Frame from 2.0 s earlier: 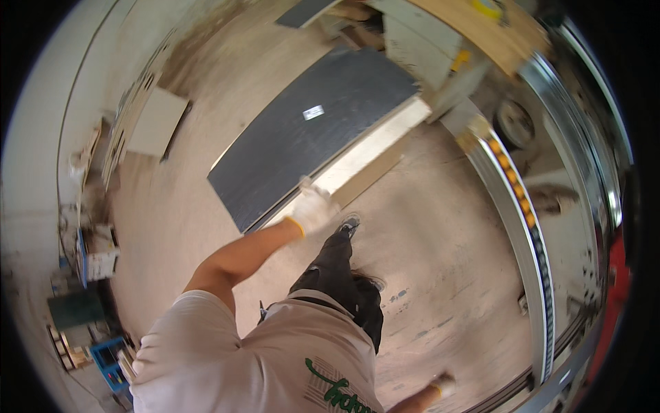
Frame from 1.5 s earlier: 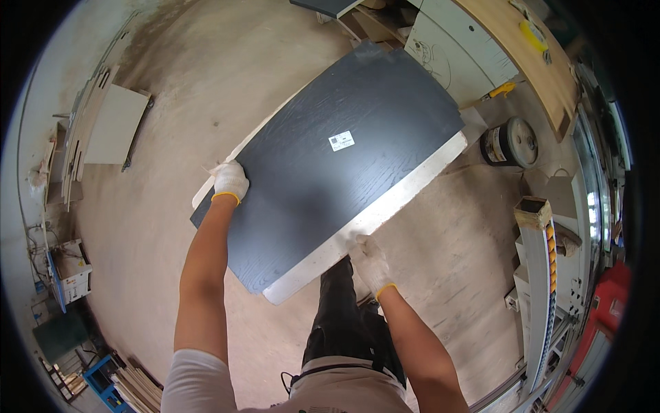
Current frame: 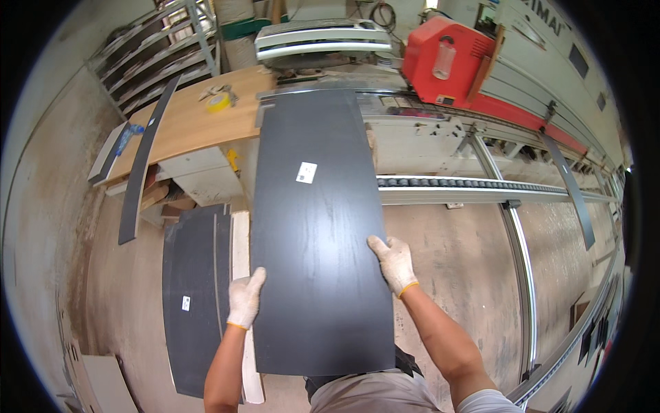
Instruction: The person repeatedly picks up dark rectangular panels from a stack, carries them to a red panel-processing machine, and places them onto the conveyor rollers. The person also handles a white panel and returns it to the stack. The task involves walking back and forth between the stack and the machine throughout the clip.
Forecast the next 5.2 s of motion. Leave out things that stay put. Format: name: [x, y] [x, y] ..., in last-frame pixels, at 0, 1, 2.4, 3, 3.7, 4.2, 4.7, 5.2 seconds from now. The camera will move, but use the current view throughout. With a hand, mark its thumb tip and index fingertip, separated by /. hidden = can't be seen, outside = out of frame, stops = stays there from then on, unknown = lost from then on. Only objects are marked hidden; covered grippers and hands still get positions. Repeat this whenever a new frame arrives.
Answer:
wide dark rectangular panel with label: [320, 227] [405, 178] [499, 194] hidden hidden [569, 178] stops
dark panel with small corner notch: [192, 299] [192, 299] [192, 299] [208, 307] [221, 306] [231, 286] [301, 229] [384, 203]
left hand: [262, 270]/[251, 296] [354, 148]/[336, 167] [444, 196]/[436, 196] [210, 370]/[210, 380] [198, 359]/[194, 359] [217, 334]/[222, 350] [269, 297]/[273, 311] [345, 236]/[333, 263]
right hand: [372, 240]/[373, 251] [405, 311]/[398, 313] [526, 266]/[522, 270] [452, 266]/[447, 271] [243, 336]/[259, 335] [265, 288]/[278, 300] [380, 246]/[381, 256] [446, 241]/[457, 237]

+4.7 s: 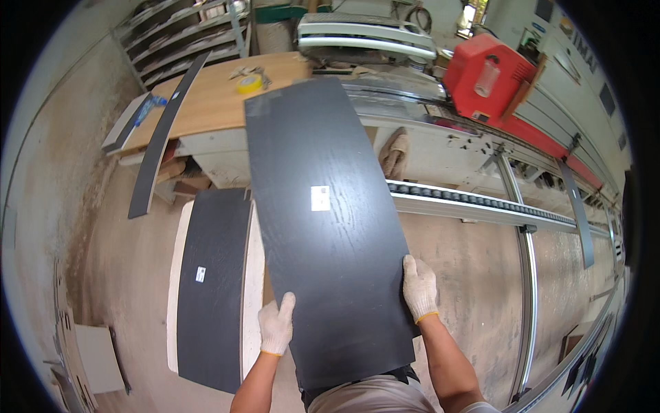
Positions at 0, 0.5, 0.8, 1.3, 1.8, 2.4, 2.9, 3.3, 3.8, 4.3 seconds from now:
dark panel with small corner notch: [330, 227] [419, 213] [437, 199] [441, 192] [481, 192] [516, 217] hidden hidden hidden [585, 205]
dark panel with corner cutout: [211, 287] [211, 287] [211, 287] [211, 287] [211, 287] [211, 287] [211, 287] [223, 281] [211, 277] [203, 264]
left hand: [290, 295]/[290, 308] [375, 241]/[358, 266] [401, 241]/[377, 263] [394, 136]/[382, 153] [445, 144]/[435, 160] [489, 180]/[483, 179] [239, 309]/[232, 312] [183, 315]/[180, 318] [193, 319]/[189, 323] [182, 303]/[182, 320]
right hand: [410, 256]/[407, 266] [470, 258]/[479, 256] [415, 338]/[399, 350] [412, 326]/[399, 340] [475, 317]/[466, 334] [522, 295]/[517, 302] [490, 279]/[486, 280] [263, 321]/[269, 316] [240, 325]/[246, 326] [224, 323]/[226, 315]

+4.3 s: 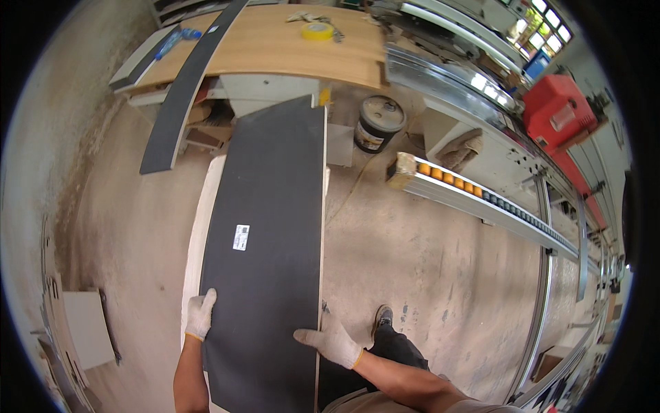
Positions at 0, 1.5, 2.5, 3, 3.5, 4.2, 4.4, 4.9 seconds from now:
dark panel with corner cutout: [268, 253] [496, 231] [496, 225] [512, 243] [598, 255] stops
dark panel with several edge notches: hidden [228, 208] [228, 208] [228, 208] [228, 208] [254, 260] [266, 264] [279, 265]
left hand: [213, 290]/[211, 311] [481, 217]/[461, 241] [506, 142]/[493, 154] [526, 160]/[514, 171] [540, 232]/[538, 229] [227, 328]/[217, 336] [202, 322]/[200, 322] [237, 323]/[232, 334]
right hand: [297, 332]/[294, 319] [475, 356]/[460, 362] [496, 352]/[485, 362] [522, 341]/[512, 351] [543, 332]/[535, 336] [392, 280]/[390, 281] [338, 324]/[340, 320] [318, 318]/[322, 334]

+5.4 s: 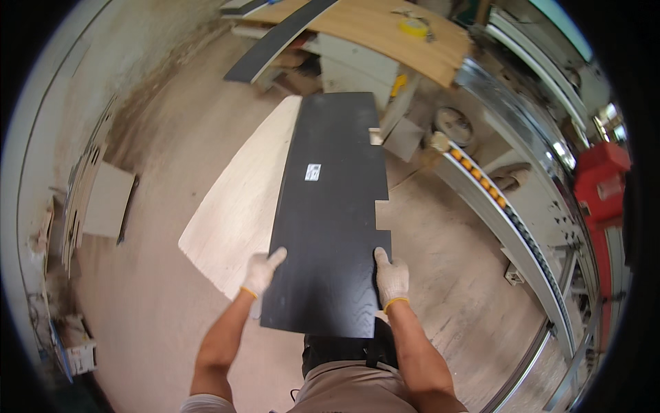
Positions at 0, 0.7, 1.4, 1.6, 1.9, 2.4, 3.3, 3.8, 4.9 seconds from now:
dark panel with several edge notches: [330, 212] [432, 203] [501, 265] [507, 265] [514, 258] [528, 255] [549, 321] [570, 335] hidden
left hand: [285, 251]/[278, 266] [381, 282]/[373, 277] [460, 298]/[428, 305] [469, 302]/[433, 306] [522, 185]/[502, 184] [534, 176]/[517, 183] [575, 254]/[562, 244] unknown
right hand: [376, 250]/[384, 259] [492, 292]/[484, 300] [480, 399]/[475, 398] [424, 374]/[403, 377] [430, 361]/[411, 366] [452, 376]/[434, 381] [505, 389]/[492, 392] [486, 341]/[484, 342] [326, 233]/[334, 233]

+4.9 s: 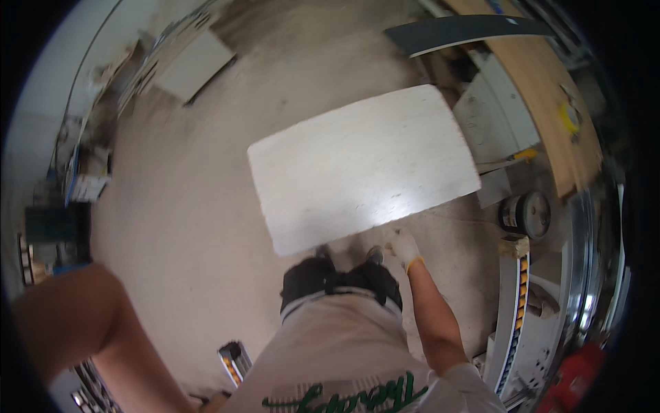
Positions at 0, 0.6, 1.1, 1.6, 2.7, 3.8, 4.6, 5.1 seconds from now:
white-topped wheeled cart: [363, 167] [356, 150] [376, 128] [370, 124] [327, 148] [397, 291] [443, 369] [435, 405]
left hand: [231, 331]/[253, 268] [225, 162]/[219, 172] [286, 89]/[279, 81] [316, 81]/[310, 77] [296, 58]/[292, 54] [428, 212]/[424, 196] [440, 251]/[437, 234] [457, 302]/[456, 284]
right hand: [384, 232]/[389, 233] [346, 206]/[353, 218] [332, 174]/[328, 194] [302, 169]/[293, 182] [233, 129]/[231, 137] [320, 265]/[307, 263] [337, 300]/[329, 299] [357, 344]/[349, 341]

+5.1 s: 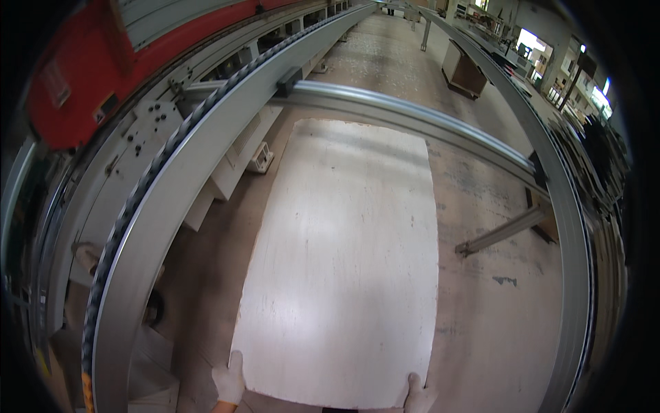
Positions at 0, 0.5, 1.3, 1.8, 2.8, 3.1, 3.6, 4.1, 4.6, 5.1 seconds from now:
white-topped wheeled cart: [345, 258] outside outside outside outside hidden hidden hidden hidden hidden
left hand: [240, 351]/[236, 366] [275, 200]/[269, 209] outside outside outside unknown
right hand: [416, 375]/[422, 369] [386, 211]/[392, 209] outside outside unknown

